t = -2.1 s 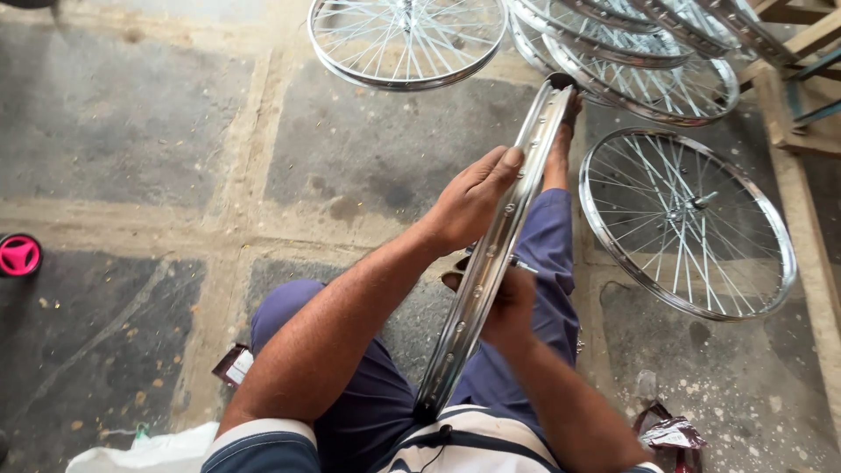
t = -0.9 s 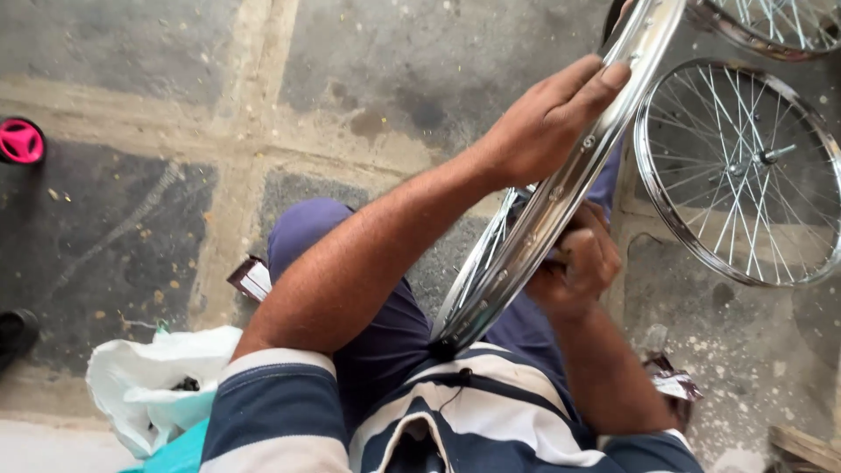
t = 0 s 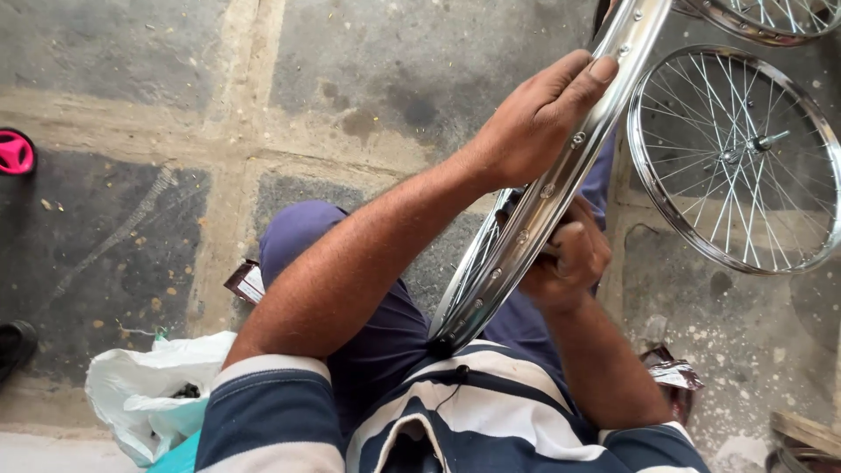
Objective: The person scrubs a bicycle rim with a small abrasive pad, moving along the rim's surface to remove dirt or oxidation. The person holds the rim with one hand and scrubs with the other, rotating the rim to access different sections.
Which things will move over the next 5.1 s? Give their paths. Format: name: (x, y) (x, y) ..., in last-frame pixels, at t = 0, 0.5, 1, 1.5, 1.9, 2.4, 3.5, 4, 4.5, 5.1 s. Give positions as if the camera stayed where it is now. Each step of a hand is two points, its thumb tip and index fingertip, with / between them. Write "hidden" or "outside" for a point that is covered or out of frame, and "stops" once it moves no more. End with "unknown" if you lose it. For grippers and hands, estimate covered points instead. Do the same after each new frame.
small abrasive pad: (549, 248) (500, 228) (549, 243) (551, 237) (528, 227) (501, 214) (534, 245) (511, 234) (490, 224) (549, 239)
left hand: (595, 74)/(588, 110) (603, 70)/(603, 104) (612, 67)/(603, 31) (605, 58)/(606, 62) (596, 66)/(597, 98) (599, 66)/(594, 103) (591, 70)/(593, 88) (602, 72)/(590, 107) (610, 64)/(600, 93) (603, 70)/(605, 89)
right hand: (522, 235)/(550, 238) (542, 237)/(531, 211) (521, 234)/(550, 220) (549, 253)/(557, 238) (519, 242)/(526, 209) (538, 255)/(522, 212) (505, 234)/(532, 217) (502, 260)/(497, 221) (498, 226)/(499, 208) (506, 252)/(518, 225)

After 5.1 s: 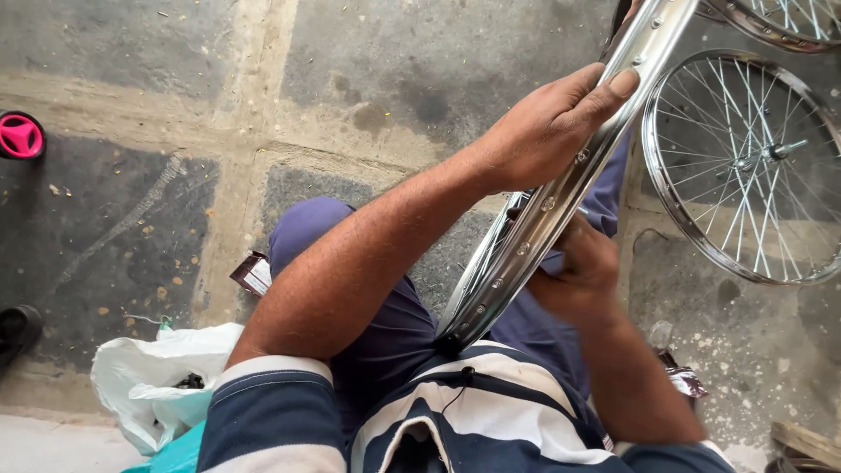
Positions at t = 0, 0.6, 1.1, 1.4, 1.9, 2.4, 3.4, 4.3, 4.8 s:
small abrasive pad: (557, 247) (530, 238) (508, 231) (525, 245) (554, 270) hidden hidden (499, 220) (509, 215)
left hand: (626, 80)/(624, 97) (636, 84)/(626, 111) (627, 102)/(625, 120) (650, 66)/(639, 17) (631, 73)/(646, 90) (615, 77)/(631, 90) (617, 64)/(616, 100) (616, 69)/(623, 103) (619, 73)/(618, 106)
right hand: (513, 257)/(526, 231) (520, 251)/(525, 221) (546, 282)/(519, 236) (528, 252)/(532, 234) (555, 288)/(563, 268) (513, 247)/(516, 221) (532, 219)/(562, 181) (514, 255)/(504, 231) (529, 243)/(525, 211)

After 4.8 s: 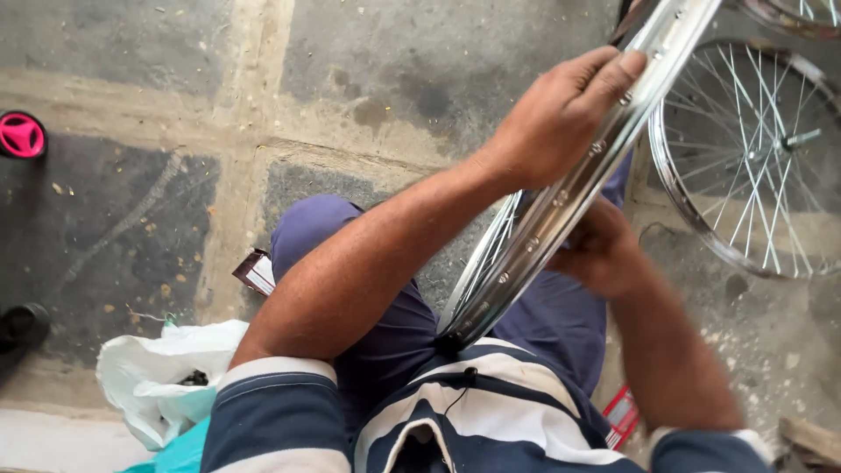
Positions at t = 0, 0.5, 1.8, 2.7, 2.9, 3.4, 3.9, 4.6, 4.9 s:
chrome spoked bicycle wheel: (585, 164) (585, 158) (558, 185) (578, 171) (577, 172) (583, 167) (584, 153) (580, 162) (589, 157)
small abrasive pad: (515, 211) (526, 206) hidden (554, 259) (543, 244) (517, 208) stops
left hand: (630, 59)/(629, 95) (631, 58)/(629, 94) (621, 95)/(628, 46) (627, 73)/(616, 113) (630, 76)/(617, 112) (634, 69)/(621, 100) (631, 62)/(630, 95) (634, 69)/(617, 106) (637, 64)/(628, 101)
right hand: (536, 239)/(532, 206) (567, 254)/(555, 217) (526, 256)/(516, 246) (523, 242)/(550, 243) (558, 256)/(557, 221) (519, 246)/(518, 217) (551, 259)/(531, 216) (531, 265)/(524, 234) (522, 241)/(512, 211)

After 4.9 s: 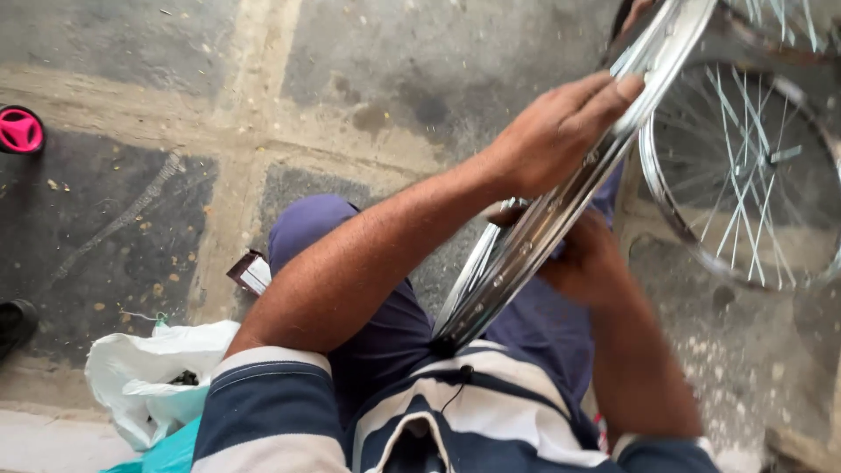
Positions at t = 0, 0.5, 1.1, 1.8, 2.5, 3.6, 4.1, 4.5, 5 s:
chrome spoked bicycle wheel: (581, 171) (580, 167) (590, 177) (591, 172) (550, 195) (564, 195) (565, 197) (570, 191) (574, 172)
small abrasive pad: (505, 217) (506, 222) (508, 228) (509, 235) hidden (559, 262) (558, 259) stops
left hand: (628, 84)/(617, 119) (632, 77)/(632, 94) (648, 93)/(637, 109) (632, 95)/(636, 122) (619, 107)/(622, 66) (614, 97)/(609, 133) (625, 96)/(614, 135) (615, 83)/(619, 103) (625, 85)/(627, 105)
right hand: (515, 250)/(506, 220) (541, 263)/(526, 237) (572, 262)/(558, 232) (513, 248)/(518, 223) (517, 263)/(507, 260) (517, 256)/(554, 244) (531, 249)/(547, 202) (522, 241)/(522, 218) (532, 243)/(561, 249)

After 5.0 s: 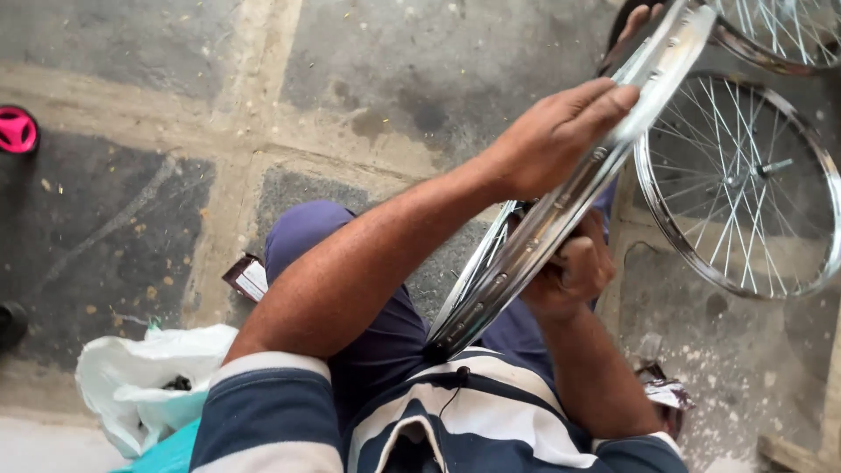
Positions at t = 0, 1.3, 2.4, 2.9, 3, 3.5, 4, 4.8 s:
chrome spoked bicycle wheel: (576, 181) (592, 191) (591, 191) (596, 189) (586, 194) (616, 190) (578, 203) (570, 202)
small abrasive pad: (555, 263) hidden (515, 236) (552, 264) (559, 270) (598, 266) (529, 221) (552, 272)
left hand: (628, 96)/(630, 116) (638, 111)/(626, 149) (641, 117)/(639, 135) (641, 118)/(632, 142) (636, 119)/(627, 143) (620, 196)/(587, 215) (631, 128)/(628, 137) (624, 108)/(616, 140)
right hand: (532, 251)/(561, 258) (552, 270)/(551, 223) (524, 255)/(532, 231) (539, 240)/(552, 218) (556, 254)/(586, 227) (596, 279)/(605, 257) (527, 259)/(529, 221) (550, 238)/(574, 215)

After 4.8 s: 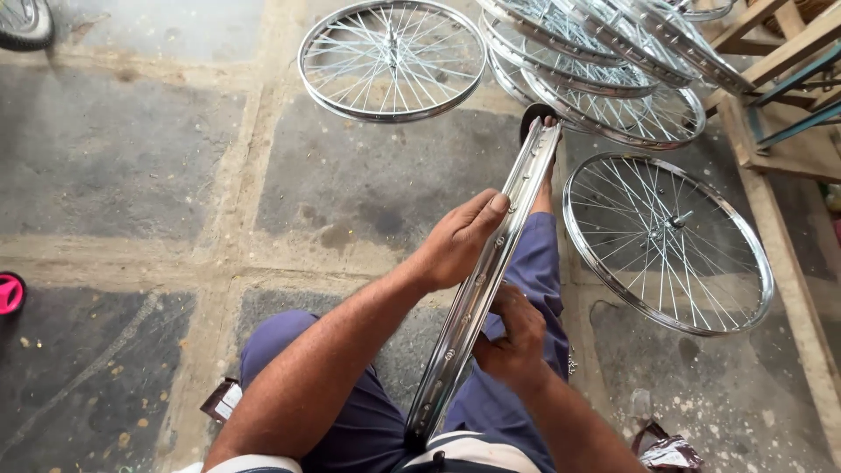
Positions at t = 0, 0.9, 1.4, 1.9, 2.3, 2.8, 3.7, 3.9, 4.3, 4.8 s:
chrome spoked bicycle wheel: (484, 273) (490, 258) (492, 263) (493, 266) (498, 262) (495, 262) (492, 266) stops
small abrasive pad: (486, 336) (495, 326) (459, 296) (480, 315) (499, 333) hidden hidden hidden hidden (486, 346)
left hand: (498, 197)/(507, 219) (499, 197)/(517, 193) (501, 198)/(517, 206) (503, 200)/(519, 210) (502, 203)/(512, 223) (501, 203)/(516, 213) (495, 201)/(508, 219) stops
right hand: (479, 306)/(489, 283) (473, 312)/(498, 306) (493, 320)/(471, 305) (493, 319)/(488, 293) (477, 318)/(502, 310) (485, 331)/(472, 299) (481, 327)/(476, 322) (488, 320)/(479, 293) (490, 311)/(478, 306) (448, 335)/(480, 315)

